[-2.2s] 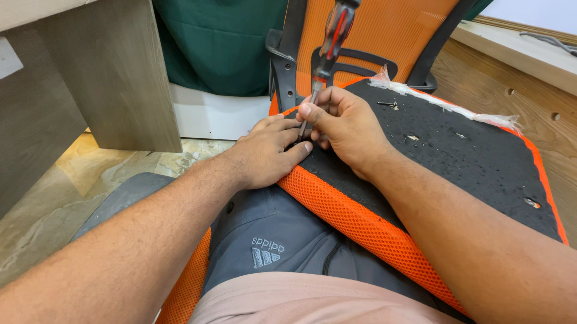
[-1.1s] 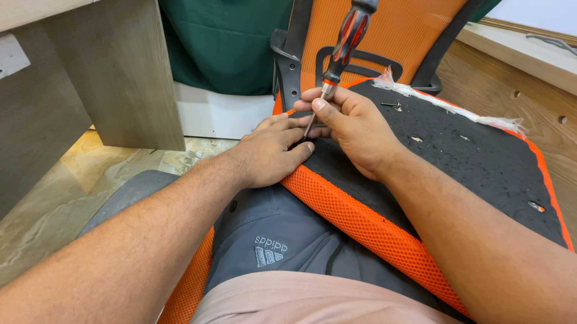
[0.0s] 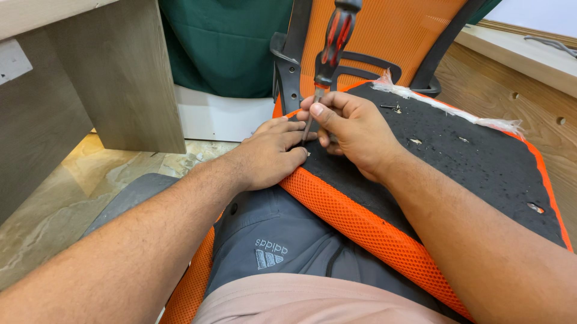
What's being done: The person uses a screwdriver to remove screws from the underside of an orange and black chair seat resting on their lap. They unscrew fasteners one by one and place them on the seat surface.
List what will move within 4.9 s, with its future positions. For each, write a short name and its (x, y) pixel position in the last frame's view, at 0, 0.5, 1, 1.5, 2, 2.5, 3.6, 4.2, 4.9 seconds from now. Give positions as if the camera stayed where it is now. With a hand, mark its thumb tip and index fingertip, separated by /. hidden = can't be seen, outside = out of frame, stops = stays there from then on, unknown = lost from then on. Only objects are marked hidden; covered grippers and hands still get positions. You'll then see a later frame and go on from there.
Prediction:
red and black screwdriver: (325, 69) (332, 73) (320, 76) (328, 71) (328, 73) (318, 70) (334, 70) (336, 71) (340, 73)
left hand: (303, 153)/(311, 133) (299, 157)/(306, 143) (301, 155)/(302, 152) (301, 152)/(298, 153) (298, 154)/(298, 149) (306, 147)/(301, 150) (302, 140)/(307, 149) (301, 144)/(308, 148) (300, 145)/(307, 149)
right hand: (312, 106)/(305, 110) (313, 111)/(301, 112) (307, 114)/(298, 116) (312, 109)/(301, 113) (317, 110)/(303, 112) (332, 74)/(312, 72) (331, 79)/(312, 76) (336, 79)/(320, 67) (336, 86)/(326, 66)

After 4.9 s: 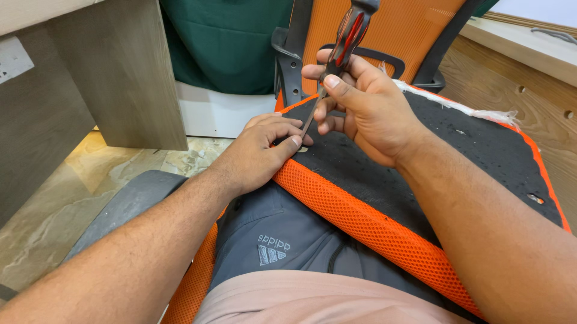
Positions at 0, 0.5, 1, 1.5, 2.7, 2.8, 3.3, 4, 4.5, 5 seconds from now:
red and black screwdriver: (336, 65) (333, 64) (439, 63) (493, 107) (524, 134) (530, 129) (547, 125) (521, 111) (533, 113) (512, 106)
orange and black chair seat: (422, 178) (422, 178) (394, 170) (389, 185) (385, 182) (390, 179) stops
left hand: (297, 140)/(305, 144) (297, 140)/(305, 144) (329, 149)/(321, 128) (460, 211)/(440, 169) (460, 218)/(444, 210) (459, 214)/(442, 206) (456, 207)/(442, 201) (460, 203)/(447, 195) (458, 197)/(438, 180) (448, 185)/(429, 173)
right hand: (332, 78)/(322, 58) (316, 76)/(319, 71) (450, 42)/(435, 47) (501, 86)/(479, 93) outside/(522, 122) outside/(524, 119) outside/(536, 117) (512, 120)/(496, 116) (542, 122)/(494, 116) (522, 110)/(484, 111)

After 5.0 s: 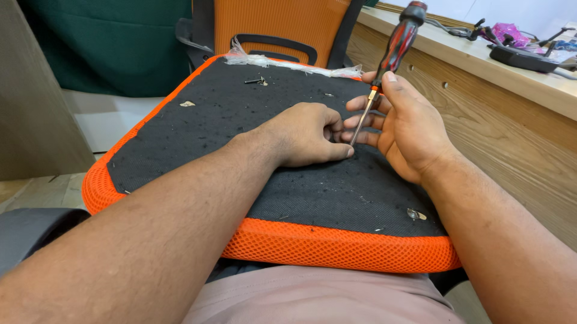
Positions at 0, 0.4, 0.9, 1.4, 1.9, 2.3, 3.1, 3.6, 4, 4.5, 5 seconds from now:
red and black screwdriver: (385, 72) (360, 66) (373, 76) (373, 77) (373, 76) (378, 77) (367, 73) (372, 73) (369, 73) (382, 77) (364, 70)
left hand: (350, 154)/(334, 146) (340, 152)/(325, 143) (335, 151)/(329, 140) (322, 142)/(320, 141) (317, 137)/(315, 138) (307, 132)/(305, 133) (303, 131)/(297, 123) (303, 131)/(298, 123) (304, 132)/(299, 125) (304, 131)/(299, 123) (308, 130)/(300, 115)
right hand: (392, 75)/(366, 80) (358, 75)/(352, 78) (356, 109)/(338, 111) (353, 115)/(338, 117) (355, 116)/(343, 115) (353, 117)/(341, 114) (344, 117)/(345, 119) (347, 118)/(342, 118) (348, 117)/(344, 118) (356, 112)/(346, 111) (350, 117)/(338, 117)

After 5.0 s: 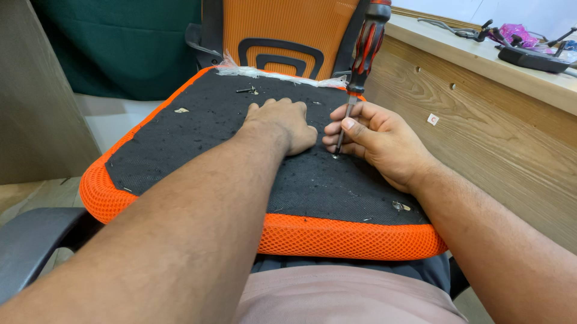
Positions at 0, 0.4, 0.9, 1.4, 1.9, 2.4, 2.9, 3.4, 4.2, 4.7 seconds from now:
red and black screwdriver: (359, 74) (356, 79) (359, 82) (377, 80) (363, 79) (368, 82) (365, 82) stops
right hand: (346, 120)/(335, 120) (342, 123)/(334, 124) (340, 123)/(332, 120) (345, 122)/(346, 118) (343, 122)/(339, 122) (348, 121)/(338, 120) (345, 120)/(337, 121) (346, 121)/(339, 123) (345, 122)/(338, 123) (345, 122)/(345, 123)

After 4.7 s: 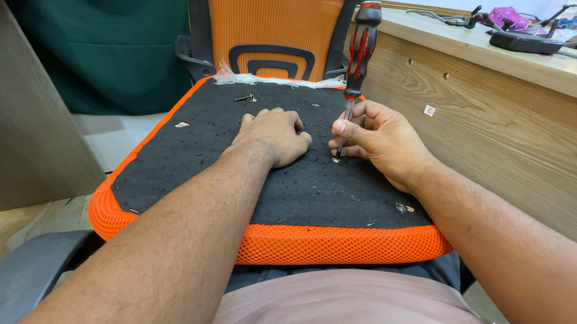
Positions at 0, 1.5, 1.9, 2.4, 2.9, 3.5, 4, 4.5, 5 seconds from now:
red and black screwdriver: (355, 79) (351, 78) (356, 79) (353, 79) (382, 77) (357, 75) (309, 61) (317, 73) (292, 68)
orange and black chair seat: (268, 162) (268, 162) (268, 162) (268, 162) (286, 158) (292, 163) (293, 163) (300, 168) (296, 171)
left hand: (303, 140)/(296, 130) (318, 138)/(304, 126) (317, 139)/(303, 126) (301, 142)/(295, 132) (217, 130)/(187, 112) (239, 137)/(214, 122) (259, 142)/(232, 121) (272, 158)/(268, 154) (269, 153)/(259, 152)
right hand: (342, 122)/(342, 123) (342, 123)/(334, 126) (342, 125)/(334, 126) (342, 124)/(342, 123) (355, 111)/(353, 111) (345, 120)/(348, 120) (295, 105)/(297, 101) (293, 112)/(294, 111) (271, 108)/(278, 113)

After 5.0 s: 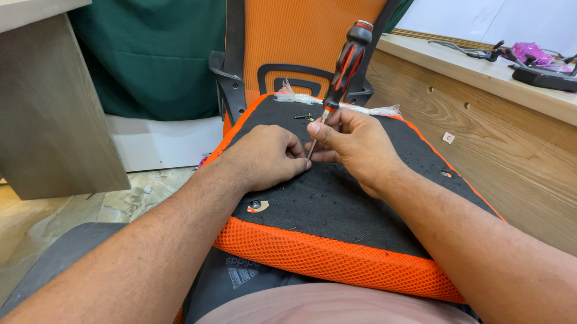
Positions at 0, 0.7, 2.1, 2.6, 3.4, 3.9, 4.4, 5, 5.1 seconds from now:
red and black screwdriver: (336, 91) (316, 85) (335, 91) (328, 91) (330, 89) (327, 89) (331, 92) stops
left hand: (306, 168)/(296, 166) (297, 170)/(291, 166) (311, 143)/(317, 140) (315, 142)/(317, 143) (318, 146)/(307, 144) (313, 152)/(312, 149) (315, 148)/(310, 149) (315, 147)/(315, 147) (315, 144)/(319, 148)
right hand: (313, 126)/(318, 131) (314, 92)/(303, 96) (329, 97)/(319, 87) (323, 100)/(316, 101) (318, 118)/(304, 120) (309, 129)/(304, 124) (316, 126)/(303, 123) (316, 125)/(299, 122) (315, 122)/(296, 120)

